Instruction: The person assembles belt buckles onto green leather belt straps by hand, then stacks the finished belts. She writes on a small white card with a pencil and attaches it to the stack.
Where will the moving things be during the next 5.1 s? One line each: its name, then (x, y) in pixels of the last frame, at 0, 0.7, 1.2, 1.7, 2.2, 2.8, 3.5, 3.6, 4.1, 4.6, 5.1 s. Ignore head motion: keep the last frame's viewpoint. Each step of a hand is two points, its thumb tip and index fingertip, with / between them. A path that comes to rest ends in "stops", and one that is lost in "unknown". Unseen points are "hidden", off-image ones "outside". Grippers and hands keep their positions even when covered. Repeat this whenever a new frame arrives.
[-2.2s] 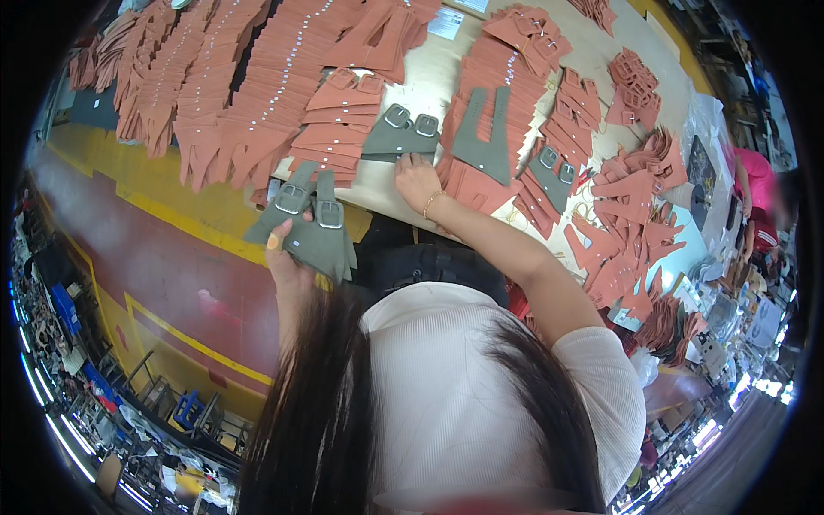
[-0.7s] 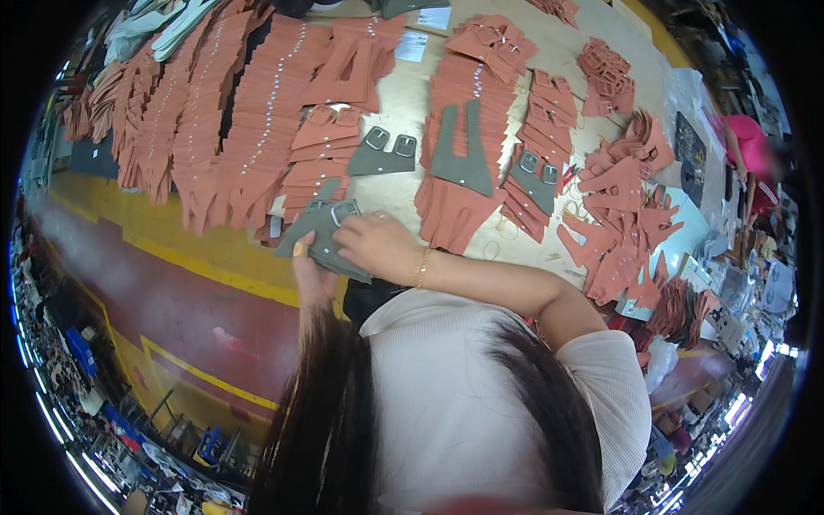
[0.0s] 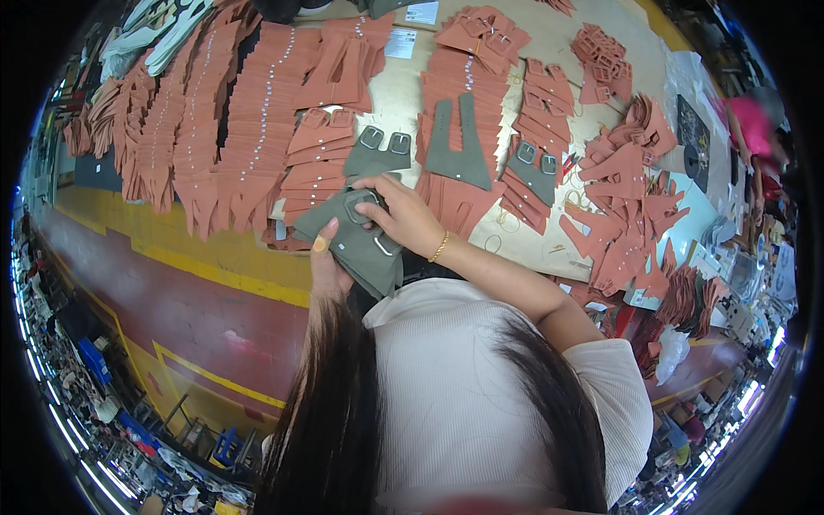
stack of green leather pieces: (354, 242) (342, 230) (350, 227) (361, 216) (357, 217) (344, 234) (336, 250) (338, 247) (326, 243) (348, 224) (366, 212)
green leather piece with buckles: (359, 237) (347, 225) (355, 222) hidden hidden hidden hidden hidden hidden hidden hidden
green leather piece with buckles: (379, 153) (379, 153) (379, 153) (379, 153) (379, 153) (379, 153) (377, 158) (377, 159) (377, 162) (359, 208) hidden
green leather piece with buckles: (533, 169) (533, 169) (533, 169) (533, 169) (533, 169) (525, 167) (384, 154) (385, 155) (375, 157) (358, 203) hidden
green leather piece with two plain straps: (457, 147) (458, 139) (449, 152) (384, 216) (367, 220) (352, 237) (337, 250) (339, 248) (327, 242) hidden hidden
left hand: (333, 222)/(350, 204) (315, 225)/(344, 212) (329, 216)/(358, 203) (329, 213)/(363, 202) (325, 214)/(358, 195) (310, 228)/(344, 222) (308, 250)/(339, 242) (308, 249)/(339, 241) (296, 245)/(329, 231) (301, 227)/(355, 197) (329, 197)/(363, 178)
right hand: (361, 208)/(357, 191) (433, 162)/(448, 145) (455, 150)/(462, 133) (399, 212)/(401, 192) (433, 202)/(442, 206) (529, 158)/(540, 150) (404, 144)/(402, 127) (405, 140)/(404, 127) (385, 154)/(389, 137) (377, 207)/(373, 180) (385, 238)/(380, 202)

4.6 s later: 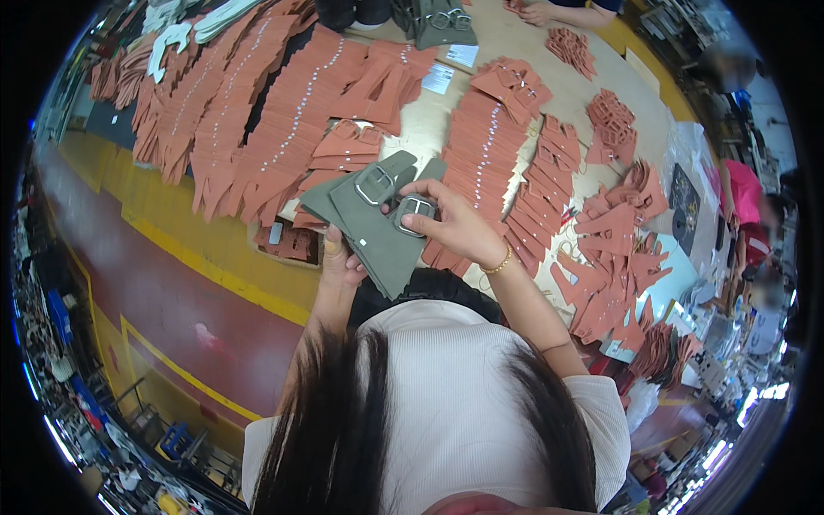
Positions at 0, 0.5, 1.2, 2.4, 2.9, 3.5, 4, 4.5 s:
stack of green leather pieces: (369, 232) (381, 219) (375, 212) (427, 238) (429, 244) (464, 223) (460, 196) (440, 205)
thin yellow rubber band: hidden hidden hidden (499, 188) (494, 208) (522, 197) (516, 185) (510, 174)
left hand: (327, 223)/(379, 209) (358, 202)/(387, 194) (393, 211)/(411, 216) (453, 272)/(473, 193) (478, 244)/(475, 188) (469, 237)/(474, 210) (454, 204)/(512, 187) (462, 201)/(467, 176)
right hand: (404, 220)/(403, 196) (409, 248)/(413, 213) (480, 240)/(487, 226) (473, 264)/(479, 211) (478, 257)/(483, 234) (499, 238)/(504, 213) (516, 204)/(527, 179) (488, 254)/(536, 190)

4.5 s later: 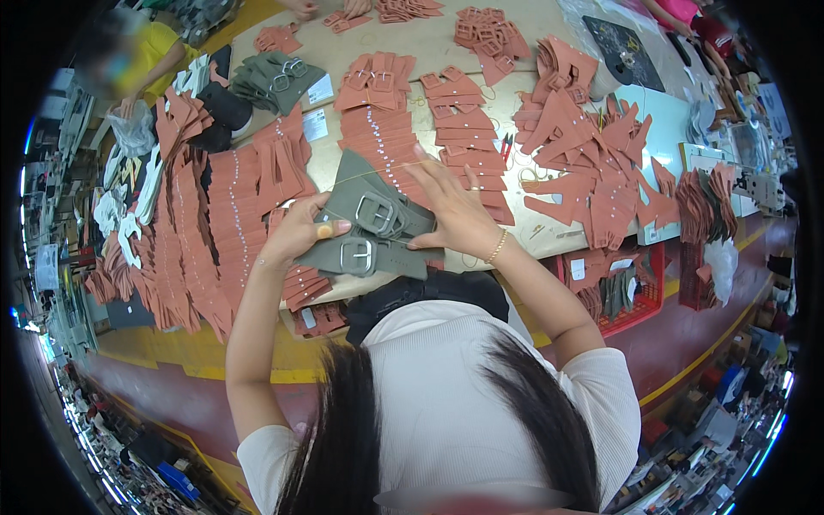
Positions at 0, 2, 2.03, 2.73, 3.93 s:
stack of green leather pieces: (369, 228) (367, 223) (367, 223) (371, 248) (339, 226)
thin yellow rubber band: (376, 171) (418, 207) (416, 205) (357, 238) hidden
left hand: (351, 225)/(352, 198) (350, 219)/(349, 200) (353, 218)/(348, 200) (365, 250)/(345, 225) (350, 250)/(360, 256)
right hand: (416, 247)/(405, 166) (413, 281)/(394, 152) (409, 280)/(393, 152) (367, 218)/(361, 191) (459, 204)/(459, 201)

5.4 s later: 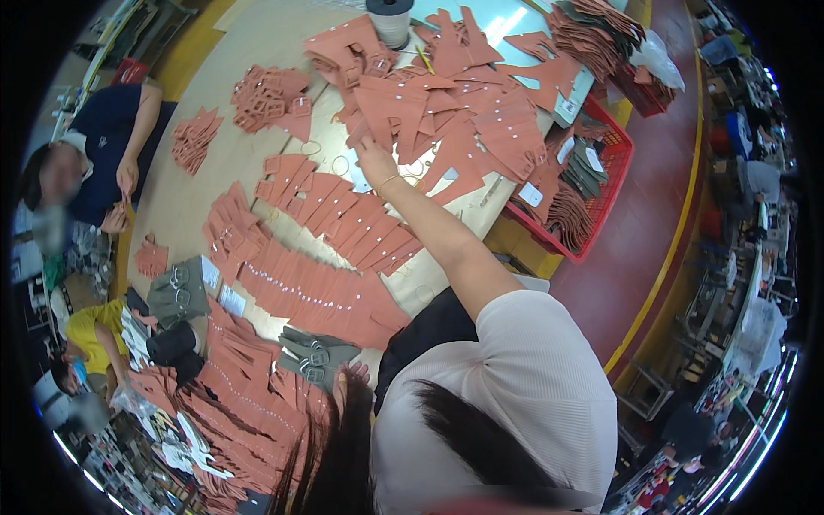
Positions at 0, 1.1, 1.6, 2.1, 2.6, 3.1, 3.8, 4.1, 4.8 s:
small white card: hidden (366, 307) (365, 319) (369, 318) (410, 322) (426, 308) (407, 308) (416, 305) (421, 291)
yellow pencil: (424, 58) (424, 58) (415, 51) (464, 55) (421, 293) (420, 289) (419, 284) (422, 243) (421, 287)
left hand: (338, 368)/(345, 360) (369, 315)/(366, 309) (371, 334)/(360, 330) (374, 335)/(364, 329) (399, 333)/(393, 327) (417, 314)/(416, 312) (396, 319)/(395, 314) (411, 313)/(407, 309) (430, 300)/(422, 303)
right hand: (357, 164)/(358, 150) (366, 267)/(367, 258) (427, 54)/(429, 48) (455, 55)/(463, 49) (433, 293)/(426, 294) (452, 286)/(442, 293) (432, 279)/(425, 284) (418, 241)/(413, 242) (407, 295)/(414, 284)

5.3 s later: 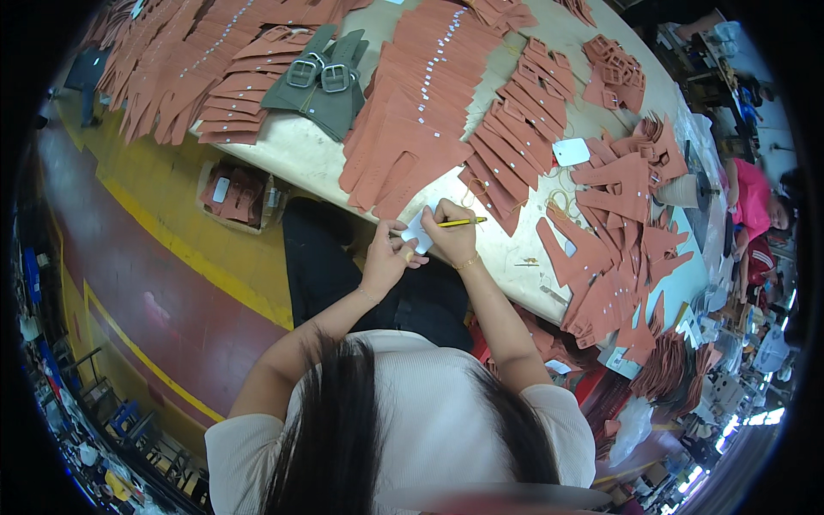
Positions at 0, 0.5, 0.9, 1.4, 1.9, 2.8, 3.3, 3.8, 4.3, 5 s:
yellow pencil: (457, 223) (453, 225) (457, 224) (464, 226) (465, 225) (467, 222) (471, 214) stops
right hand: (421, 209)/(440, 223) (422, 214)/(439, 226) (426, 214)/(443, 225) (432, 211)/(447, 225) (435, 210)/(450, 223) (433, 206)/(447, 222) (440, 200)/(454, 215) stops

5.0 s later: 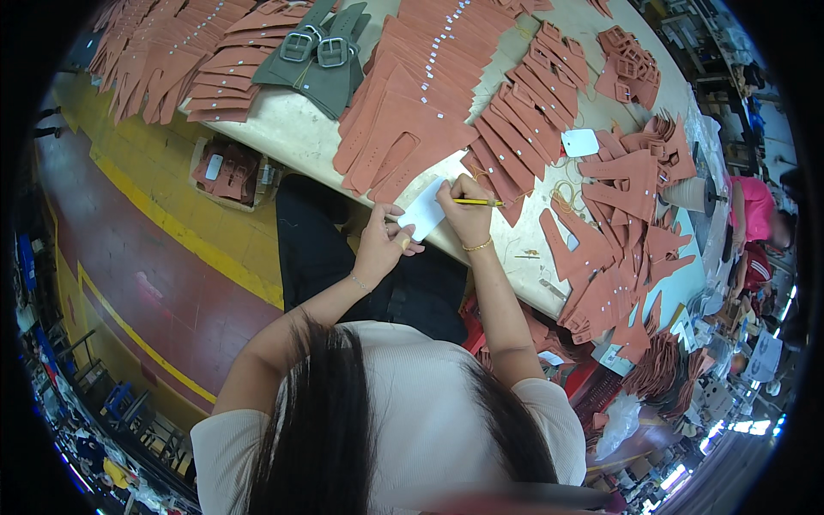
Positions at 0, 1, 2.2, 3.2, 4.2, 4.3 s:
left hand: (411, 226)/(401, 216) (412, 224)/(400, 214) (413, 226)/(417, 208) stops
right hand: (443, 185)/(457, 201) (447, 180)/(457, 181) (441, 184)/(462, 199) stops

